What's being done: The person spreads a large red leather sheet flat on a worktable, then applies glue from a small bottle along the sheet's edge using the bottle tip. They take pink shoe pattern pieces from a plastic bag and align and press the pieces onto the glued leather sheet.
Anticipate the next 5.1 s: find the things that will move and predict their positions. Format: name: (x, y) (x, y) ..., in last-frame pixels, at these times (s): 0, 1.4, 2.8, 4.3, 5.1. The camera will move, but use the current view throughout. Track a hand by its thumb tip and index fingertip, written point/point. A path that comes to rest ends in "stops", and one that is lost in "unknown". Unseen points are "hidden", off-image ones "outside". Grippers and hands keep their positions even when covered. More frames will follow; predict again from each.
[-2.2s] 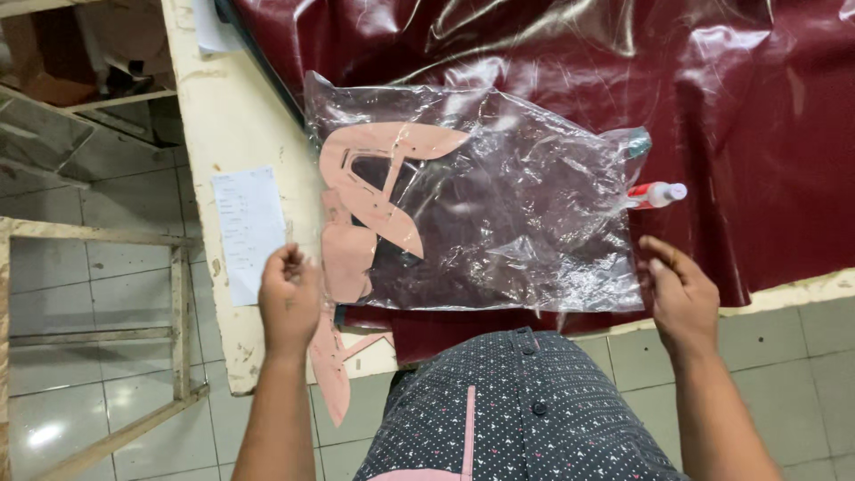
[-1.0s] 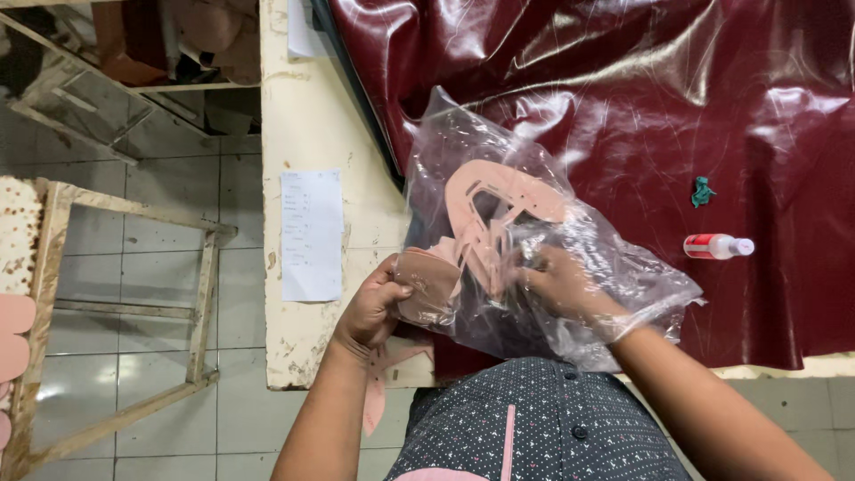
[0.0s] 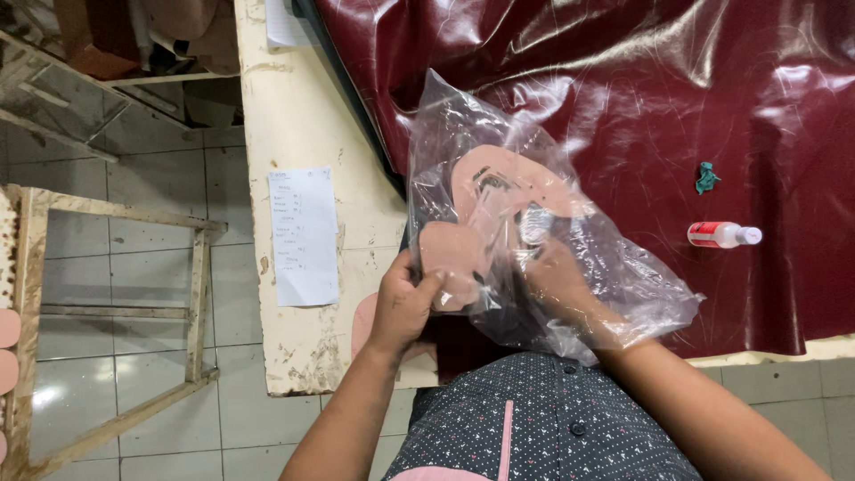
clear plastic bag of pink pattern pieces: (528, 224) (536, 239) (516, 212) (527, 193) (513, 202)
narrow pink slotted pattern strip: hidden hidden (531, 318) (443, 307) (446, 306)
rounded pink pattern piece: hidden hidden (581, 279) (581, 279) (640, 255)
left hand: (444, 271)/(443, 249) (452, 265)/(458, 263) (564, 369)/(581, 349) (467, 318)/(474, 297) (471, 320)/(465, 291)
right hand: (525, 257)/(533, 251) (515, 266)/(515, 256) (578, 361)/(562, 358) (636, 256)/(635, 247) (640, 256)/(634, 250)

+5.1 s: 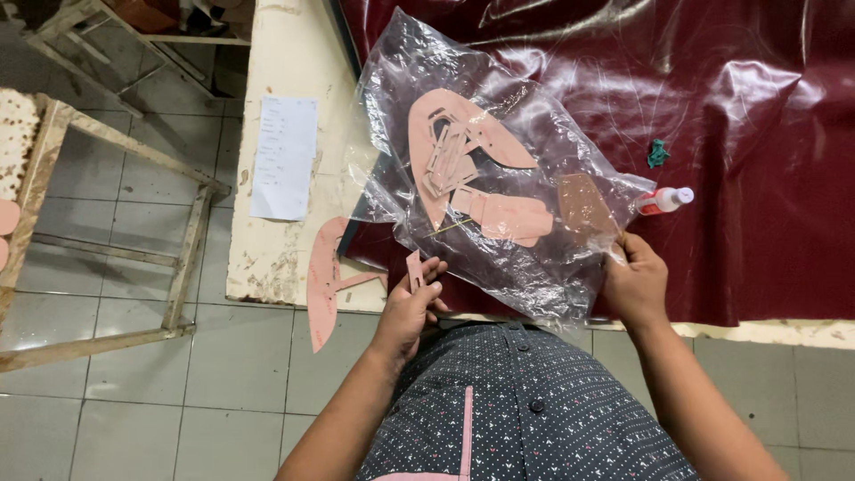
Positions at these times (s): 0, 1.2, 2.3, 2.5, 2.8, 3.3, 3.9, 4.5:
narrow pink slotted pattern strip: (415, 271) (409, 268) (399, 261) (397, 261) (395, 262) (394, 261) (394, 258) (400, 264)
rounded pink pattern piece: (585, 208) (546, 224) (599, 235) (590, 235) (558, 260) (602, 248) (572, 253) (547, 258)
thin gold marking pen: hidden (544, 239) (635, 260) (609, 275) (568, 299) (645, 268) (612, 266) (531, 198)
left hand: (436, 286)/(436, 262) (429, 283)/(432, 262) (420, 275)/(427, 262) stops
right hand: (603, 243)/(600, 238) (532, 260)/(551, 232) (608, 261)/(604, 268) (601, 270)/(603, 268) (572, 300)/(574, 291) (629, 277)/(621, 276) (602, 275)/(603, 278) (515, 214)/(525, 199)

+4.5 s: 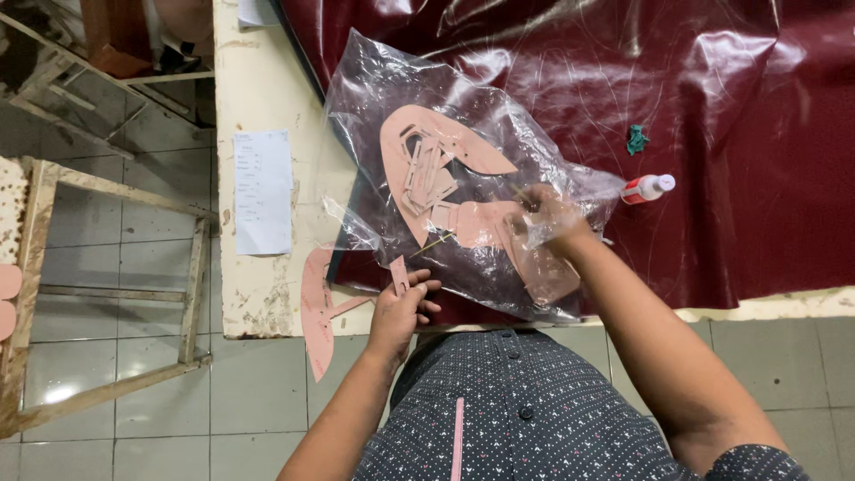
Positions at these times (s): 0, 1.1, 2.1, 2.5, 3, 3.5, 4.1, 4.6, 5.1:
clear plastic bag of pink pattern pieces: (465, 176) (459, 183) (453, 202) stops
narrow pink slotted pattern strip: (399, 275) (396, 271) (515, 272) (695, 351) (844, 284) outside outside stops
notched pink pattern piece: hidden (532, 161) (628, 304) (668, 371) (777, 361) (847, 307) outside (828, 210) (827, 147)
thin gold marking pen: (521, 195) hidden (666, 331) (713, 393) (822, 354) outside outside outside outside
left hand: (420, 288)/(427, 273) (415, 283)/(423, 273) (510, 295)/(518, 295) (646, 359)/(632, 359) (745, 292)/(743, 276) (766, 234)/(783, 208) outside (814, 235)/(793, 223) (818, 176)/(798, 170)
right hand: (507, 213)/(515, 196) (540, 185)/(561, 175) (663, 342)/(672, 341) (696, 397)/(707, 377) (814, 391)/(801, 384) outside outside outside outside

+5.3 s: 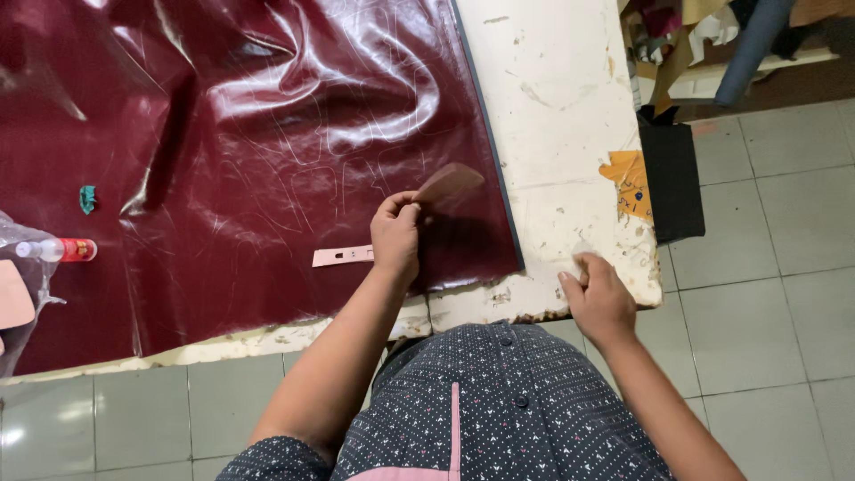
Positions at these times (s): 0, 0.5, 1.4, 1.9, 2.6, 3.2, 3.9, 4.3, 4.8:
notched pink pattern piece: (448, 186) (460, 210) (476, 239) stops
left hand: (420, 192)/(423, 182) (437, 181)/(424, 157) (458, 270)/(455, 235) (459, 273)/(458, 241) (461, 275)/(458, 242) (462, 277)/(457, 244) (464, 276)/(459, 244) (464, 277)/(465, 248) (464, 278)/(465, 249)
right hand: (564, 268)/(577, 257) (567, 267)/(574, 263) (510, 274)/(506, 257) (512, 278)/(507, 260) (517, 280)/(512, 266) (515, 282)/(508, 266) (519, 277)/(519, 265) (517, 281)/(510, 267) (517, 283)/(510, 268)

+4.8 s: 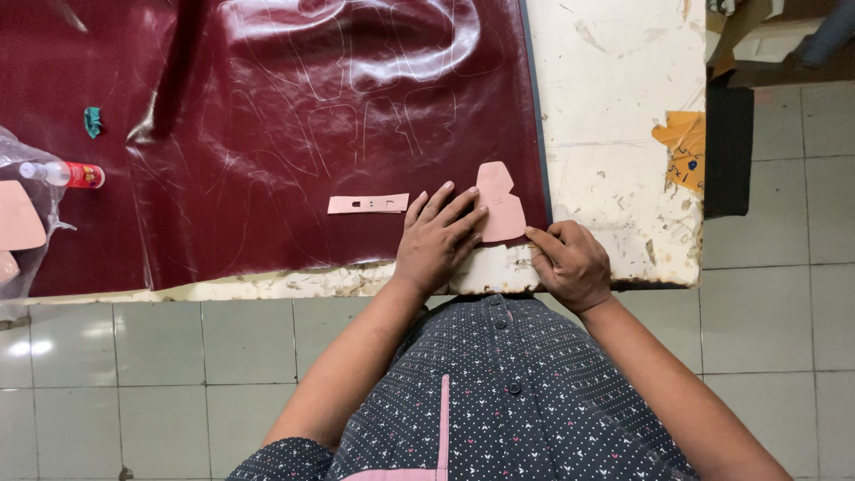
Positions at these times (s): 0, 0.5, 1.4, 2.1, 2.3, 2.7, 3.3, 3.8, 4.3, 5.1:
thin gold marking pen: hidden hidden (563, 230) (486, 204) (493, 168) (516, 156) (529, 194) (539, 233) (496, 243) hidden
left hand: (480, 238)/(485, 208) (480, 237)/(484, 207) (500, 236)/(495, 203) (504, 243)/(497, 208) (506, 243)/(501, 215) (506, 243)/(504, 219) (499, 234)/(502, 215) (482, 221)/(500, 212) (483, 226)/(495, 220) (397, 222)/(391, 189)
right hand: (535, 248)/(529, 231) (535, 247)/(529, 230) (542, 216)/(537, 208) (480, 196)/(486, 198) (490, 165)/(495, 165) (514, 155)/(518, 154) (536, 197)/(538, 195) (542, 238)/(546, 234) (496, 245)/(498, 239) (502, 203)/(516, 161)

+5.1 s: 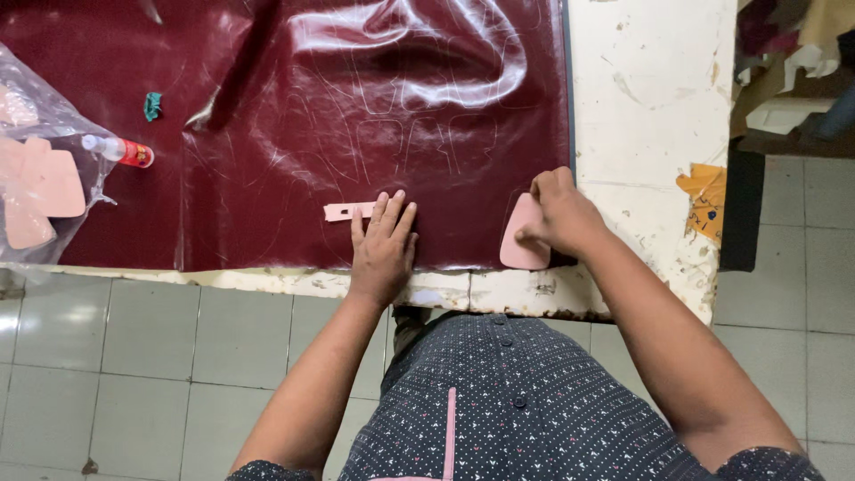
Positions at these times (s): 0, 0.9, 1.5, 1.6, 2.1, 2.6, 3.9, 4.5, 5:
notched pink pattern piece: (525, 232) (477, 226) (477, 228) (478, 227) (478, 228) (478, 228) (479, 228) (479, 228) (481, 221)
thin gold marking pen: hidden (582, 279) hidden hidden hidden hidden hidden hidden (511, 220)
left hand: (415, 236)/(414, 205) (469, 253)/(461, 214) (465, 252)/(461, 216) (466, 252)/(460, 217) (468, 254)/(461, 217) (469, 255)/(462, 219) (469, 253)/(463, 218) (471, 253)/(463, 217) (483, 254)/(481, 235)
right hand: (519, 231)/(536, 193) (553, 276)/(538, 274) (546, 254)/(541, 244) (543, 255)/(539, 243) (533, 257)/(531, 248) (498, 271)/(495, 248) (500, 272)/(496, 248) (500, 271)/(496, 247) (511, 228)/(510, 224)

